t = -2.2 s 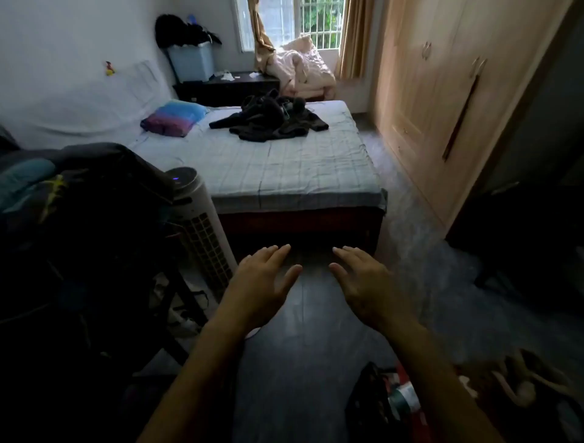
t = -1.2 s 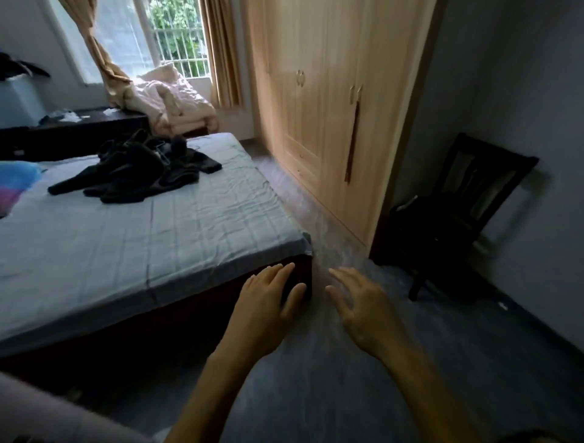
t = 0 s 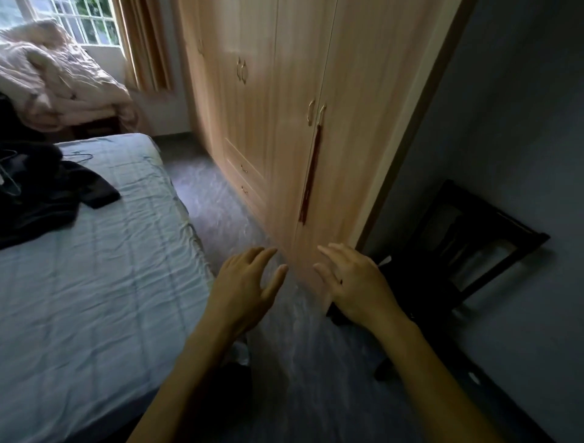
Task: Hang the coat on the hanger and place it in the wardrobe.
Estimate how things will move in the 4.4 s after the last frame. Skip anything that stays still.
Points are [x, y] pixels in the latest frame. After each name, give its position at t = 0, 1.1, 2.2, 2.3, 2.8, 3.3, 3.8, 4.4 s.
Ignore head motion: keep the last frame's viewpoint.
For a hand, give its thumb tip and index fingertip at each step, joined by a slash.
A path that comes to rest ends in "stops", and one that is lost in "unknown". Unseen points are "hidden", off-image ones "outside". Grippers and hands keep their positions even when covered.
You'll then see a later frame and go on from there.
left hand: [286, 265]/[276, 246] [261, 141]/[247, 146] [195, 86]/[187, 94] [188, 85]/[180, 93] [143, 78]/[136, 84] [118, 76]/[111, 81] [89, 77]/[82, 81] [45, 89]/[36, 94]
right hand: [316, 263]/[319, 244] [269, 146]/[265, 143] [203, 89]/[200, 89] [195, 88]/[192, 89] [150, 76]/[147, 78] [120, 74]/[114, 77] [89, 74]/[82, 78] [51, 90]/[43, 94]

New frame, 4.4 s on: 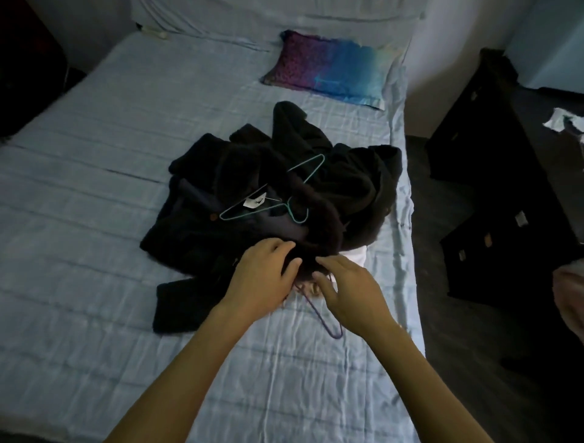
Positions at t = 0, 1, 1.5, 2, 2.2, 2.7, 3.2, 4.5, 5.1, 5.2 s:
dark fur-collared coat: [233, 219] [245, 226] [266, 224] [267, 227] [260, 228] [258, 221] [271, 224] [267, 175] [291, 242] [309, 283]
teal wire hanger: [278, 195] [278, 195] [278, 195] [278, 195] [278, 195] [284, 200] [325, 231] [339, 206] [433, 190] [462, 197]
left hand: [297, 256]/[292, 237] [281, 257]/[280, 250] [349, 277]/[345, 258] [272, 208]/[269, 204] [271, 203]/[269, 199] [261, 193]/[263, 191] [294, 200]/[295, 187] [307, 95]/[282, 105] outside outside
right hand: [316, 272]/[317, 256] [295, 242]/[297, 238] [314, 237]/[314, 232] [281, 220]/[282, 221] [269, 214]/[275, 216] [287, 194]/[274, 201] [338, 222]/[333, 220] [358, 201]/[342, 201] [505, 198]/[471, 178] [545, 212]/[518, 191]

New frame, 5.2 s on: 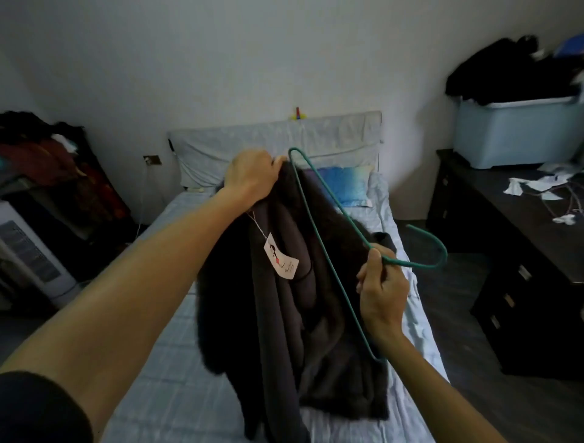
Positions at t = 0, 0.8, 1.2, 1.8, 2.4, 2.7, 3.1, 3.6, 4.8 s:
dark fur-collared coat: [287, 301] [245, 361] [246, 341] [281, 341] [289, 319] [279, 320] [274, 327] [277, 327] [279, 323]
teal wire hanger: [360, 251] [288, 274] [277, 247] [314, 233] [352, 231] [342, 251] [326, 286] [331, 288] [311, 266]
left hand: [284, 153]/[262, 168] [258, 238]/[233, 257] [274, 238]/[270, 253] [285, 305]/[263, 277] [246, 248]/[247, 249] [248, 233]/[247, 233] [240, 237]/[239, 235] [234, 237]/[239, 234] [299, 265]/[297, 237]
right hand: [374, 248]/[365, 243] [297, 271]/[289, 280] [272, 243]/[267, 239] [310, 230]/[308, 228] [355, 232]/[356, 231] [337, 249]/[337, 242] [330, 276]/[322, 276] [326, 274]/[322, 276] [294, 256]/[293, 267]

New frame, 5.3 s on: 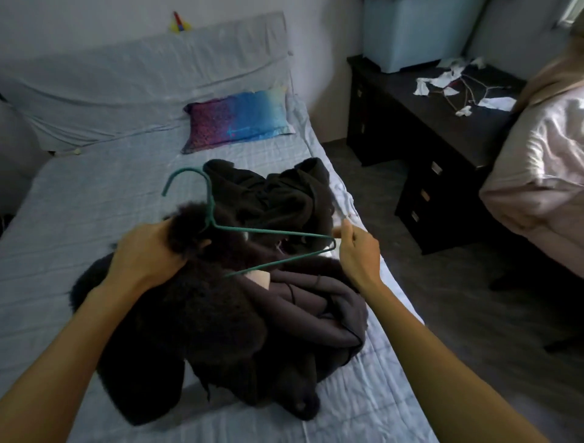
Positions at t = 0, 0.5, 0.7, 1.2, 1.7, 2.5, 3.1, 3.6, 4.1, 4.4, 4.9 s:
dark fur-collared coat: [224, 315] [246, 313] [254, 312] [267, 310] [269, 300] [240, 252] [227, 214] [231, 220] [238, 199] [245, 193] [271, 182]
teal wire hanger: [219, 239] [247, 253] [274, 245] [289, 239] [265, 232] [159, 60] [173, 55] [177, 91] [154, 0] [188, 27] outside
left hand: [211, 241]/[180, 240] [240, 260]/[217, 258] [268, 246]/[246, 245] [283, 240]/[266, 236] [257, 233]/[238, 229] [150, 125]/[148, 107] [136, 82]/[117, 44] [149, 127]/[157, 99] [129, 73]/[139, 33] [131, 58]/outside [43, 67]/[37, 45]
right hand: [347, 219]/[330, 231] [318, 265]/[322, 274] [308, 274]/[311, 269] [313, 288]/[315, 278] [344, 230]/[348, 222] [291, 148]/[281, 114] [356, 79]/[382, 54] [339, 57]/[320, 32] [270, 43]/outside [319, 59]/[333, 73] [361, 10]/[364, 40]

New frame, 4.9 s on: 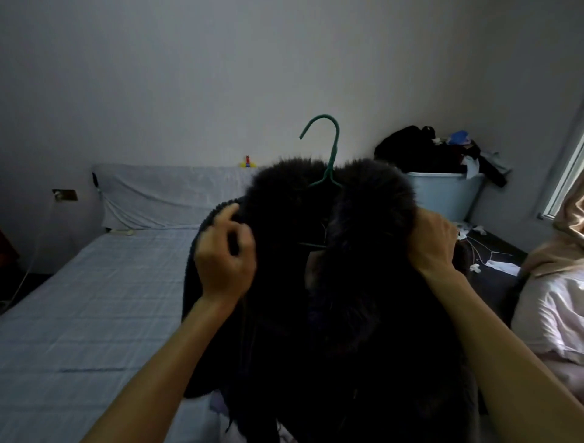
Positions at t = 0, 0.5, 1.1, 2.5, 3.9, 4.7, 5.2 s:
dark fur-collared coat: [333, 306] [355, 317] [388, 349] hidden hidden hidden hidden
teal wire hanger: [327, 185] [354, 193] [398, 212] hidden hidden hidden hidden
left hand: [240, 221]/[234, 207] [328, 217]/[299, 222] [379, 226]/[351, 224] unknown
right hand: [409, 215]/[411, 231] [439, 221]/[442, 242] [521, 252]/[512, 242] unknown

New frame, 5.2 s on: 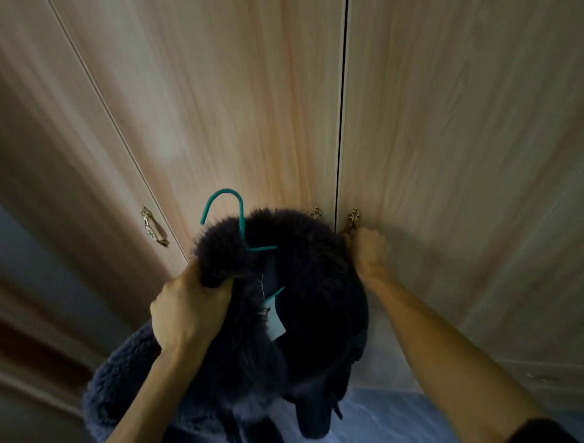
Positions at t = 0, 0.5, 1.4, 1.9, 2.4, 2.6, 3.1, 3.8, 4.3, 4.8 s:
dark fur-collared coat: [255, 338] [188, 435] outside outside outside outside [234, 360] outside hidden hidden
teal wire hanger: [246, 248] [203, 308] outside outside [391, 379] [289, 314] [239, 168] [193, 236] hidden hidden
wooden wardrobe door: [438, 164] [483, 173] outside outside outside outside outside outside outside hidden
wooden wardrobe door: [233, 128] [233, 128] [233, 128] [233, 128] [233, 128] [233, 128] [213, 18] [203, 6] outside outside
left hand: [233, 266]/[215, 277] [183, 334]/[158, 337] outside outside [336, 413]/[302, 371] [243, 349]/[213, 330] [201, 197]/[172, 193] [147, 277]/[110, 267] unknown
right hand: [347, 232]/[355, 242] [361, 302]/[379, 300] outside outside [446, 220]/[472, 148] [341, 133]/[371, 95] [324, 85]/[361, 71] [295, 109]/[346, 82] [133, 205]/[256, 134] outside

